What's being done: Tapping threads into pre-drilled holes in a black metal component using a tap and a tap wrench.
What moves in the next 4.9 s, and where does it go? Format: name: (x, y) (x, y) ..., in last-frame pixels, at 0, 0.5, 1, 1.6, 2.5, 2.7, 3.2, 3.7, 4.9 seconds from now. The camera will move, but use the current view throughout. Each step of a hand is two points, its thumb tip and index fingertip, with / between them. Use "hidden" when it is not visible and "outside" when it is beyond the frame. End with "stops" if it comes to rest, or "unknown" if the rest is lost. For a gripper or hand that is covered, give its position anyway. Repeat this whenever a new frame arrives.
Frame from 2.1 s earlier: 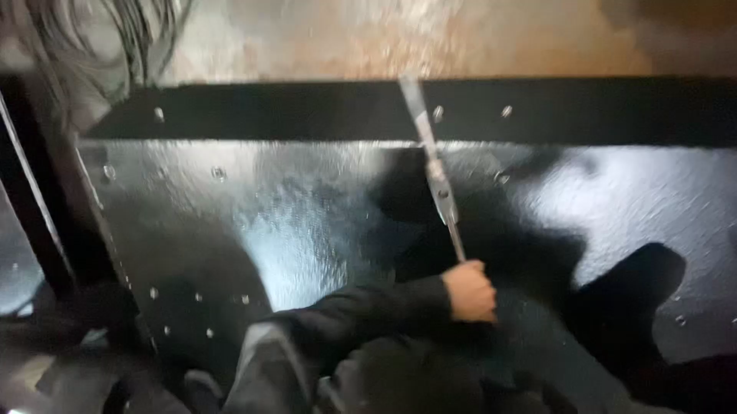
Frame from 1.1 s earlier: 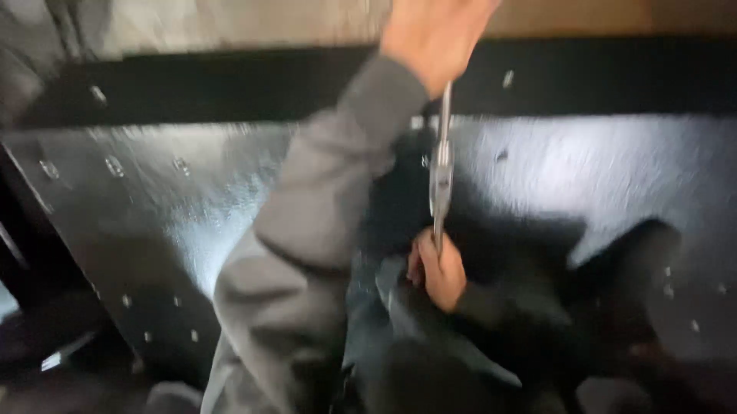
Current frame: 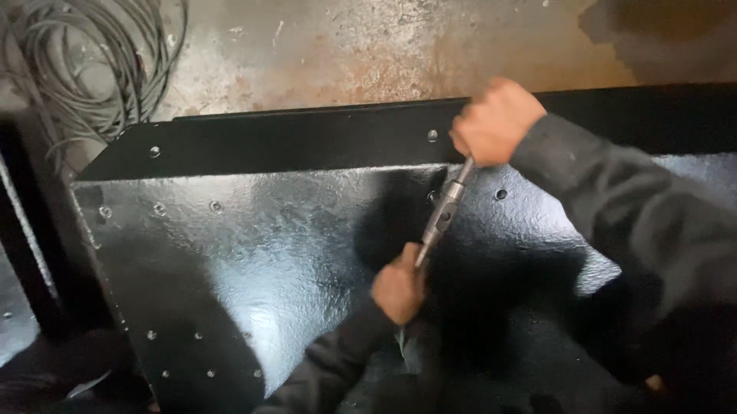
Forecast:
left hand: (422, 266)/(417, 254) (374, 197)/(387, 180) (346, 157)/(340, 131) (482, 68)/(491, 87) (379, 220)/(374, 224) (378, 215)/(365, 225) (481, 149)/(475, 116) (516, 139)/(483, 128) (494, 324)/(504, 307)
right hand: (469, 147)/(485, 145) (497, 204)/(520, 218) (477, 254)/(494, 258) (392, 271)/(396, 271) (490, 213)/(501, 197) (488, 222)/(521, 220) (419, 274)/(418, 287) (414, 263)/(420, 286) (311, 267)/(325, 255)

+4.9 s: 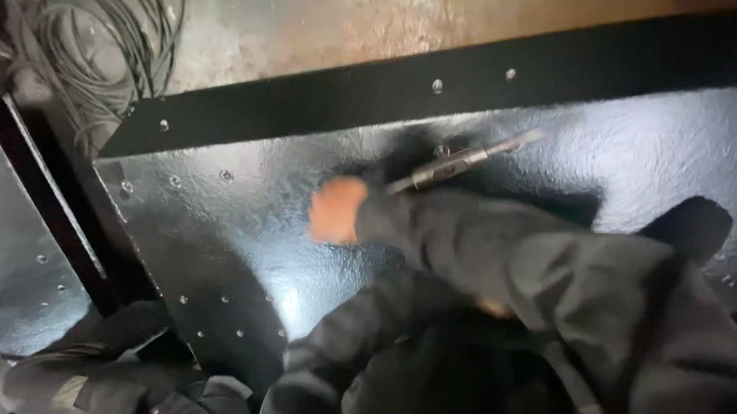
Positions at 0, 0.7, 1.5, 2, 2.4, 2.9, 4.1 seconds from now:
steel tap wrench with tap: (447, 168) (456, 164) (445, 174) (448, 174) (440, 177) (445, 176) (437, 180)
left hand: (515, 284)/(526, 268) (327, 170)/(323, 160) (312, 174)/(299, 164) (314, 172)/(301, 164) stops
right hand: (326, 233)/(339, 221) (435, 100)/(482, 101) (394, 274)/(412, 234) (436, 200)/(425, 160) (473, 188)/(429, 165) (454, 170)/(422, 171) (446, 197)/(424, 179)

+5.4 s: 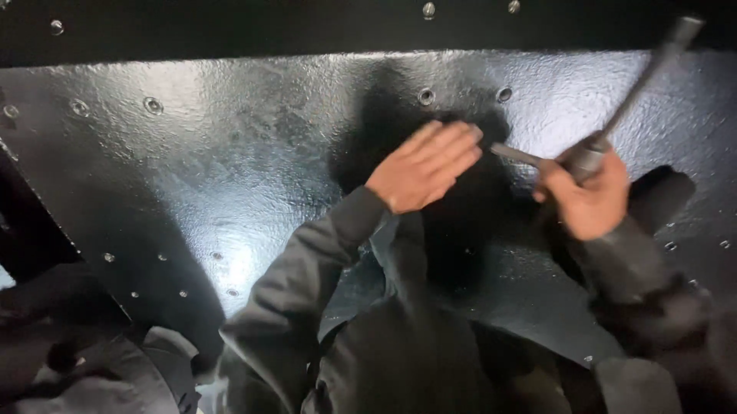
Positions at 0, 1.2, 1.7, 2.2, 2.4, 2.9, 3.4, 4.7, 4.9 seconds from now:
steel tap wrench with tap: (584, 161) (546, 117) (552, 124) (546, 117) (547, 120) (545, 113) (535, 116) (542, 111) (540, 105)
left hand: (433, 156)/(451, 129) (400, 147)/(399, 122) (400, 146)/(400, 120) (457, 164)/(456, 149) (541, 206)/(537, 180) (539, 198)/(535, 213) (461, 166)/(460, 170) (257, 45)/(226, 37) (255, 47)/(226, 32)
right hand: (544, 167)/(560, 167) (523, 128)/(533, 105) (541, 113)/(531, 111) (520, 113)/(536, 109) (515, 110)/(528, 106) (530, 109)/(515, 75) (533, 128)/(522, 119) (538, 89)/(568, 100) (590, 63)/(628, 35)

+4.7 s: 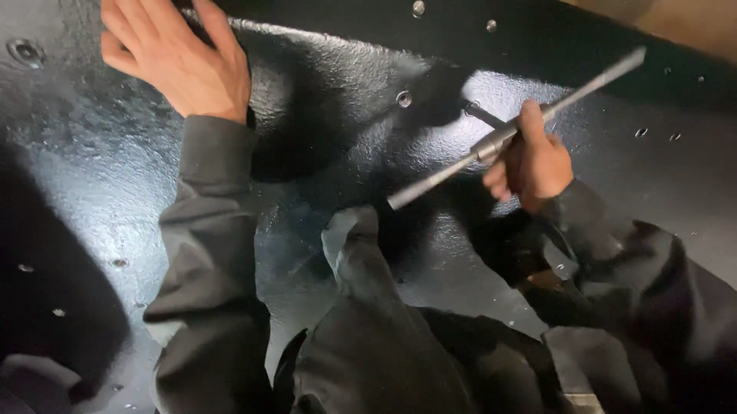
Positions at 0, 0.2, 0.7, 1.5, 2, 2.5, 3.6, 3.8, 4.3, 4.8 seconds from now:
steel tap wrench with tap: (509, 135) (514, 132) (514, 131) (507, 138) (496, 130) (494, 137) (489, 137) (488, 142) (510, 134) (493, 141)
left hand: outside (201, 0)/outside outside (195, 1)/outside (196, 3)/outside (193, 3)/outside (198, 1)/outside outside (226, 34)/(204, 5) (407, 9)/(428, 26)
right hand: (512, 115)/(528, 128) (564, 104)/(594, 85) (443, 223)/(421, 206) (421, 141)/(404, 102) (456, 197)/(448, 208) (546, 55)/(570, 44) (510, 171)/(521, 165) (467, 186)/(476, 203) (439, 187)/(435, 195) (499, 184)/(500, 186)

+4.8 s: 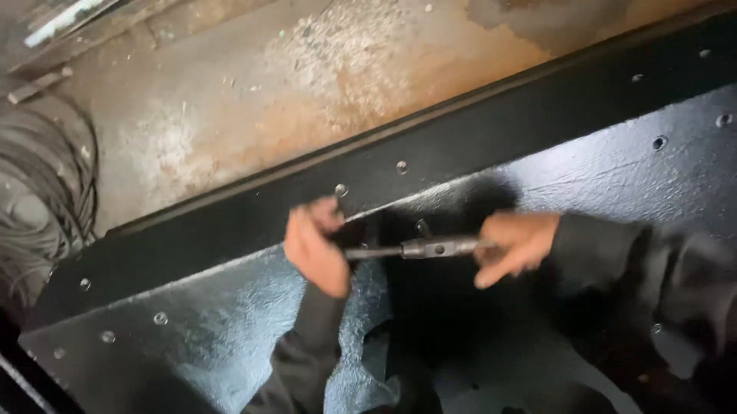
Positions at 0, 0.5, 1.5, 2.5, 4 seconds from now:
steel tap wrench with tap: (438, 248) (428, 267) (435, 252) (441, 243) (436, 245)
left hand: (310, 206)/(335, 202) (453, 221)/(438, 188) (469, 119)/(466, 92) (362, 280)/(364, 267) (402, 302)/(391, 284)
right hand: (474, 277)/(488, 273) (443, 277)/(456, 270) (405, 301)/(407, 316) (485, 216)/(514, 214) (465, 147)/(494, 153)

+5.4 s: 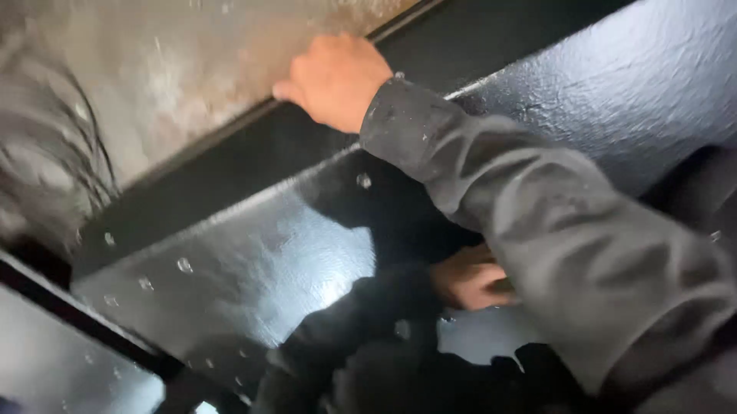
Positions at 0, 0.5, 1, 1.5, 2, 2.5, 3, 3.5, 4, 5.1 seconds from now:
steel tap wrench with tap: hidden (449, 128) (462, 137) (474, 135) (463, 160) (461, 152) (455, 149) (471, 136) (470, 153) (485, 163)
left hand: (507, 290)/(521, 280) (418, 142)/(444, 109) (424, 285)/(428, 271) (263, 203)/(255, 193) (378, 244)/(384, 219) (381, 175)/(346, 135) (265, 187)/(265, 175) (287, 253)/(283, 238) (398, 166)/(407, 152) (455, 150)/(514, 149)
right hand: (286, 87)/(322, 92) (405, 257)/(416, 254) (473, 108)/(488, 86) (522, 210)/(547, 219) (427, 229)/(411, 216) (474, 170)/(501, 151) (463, 173)/(458, 172) (466, 135)/(445, 134) (527, 147)/(553, 92) (443, 356)/(442, 351)

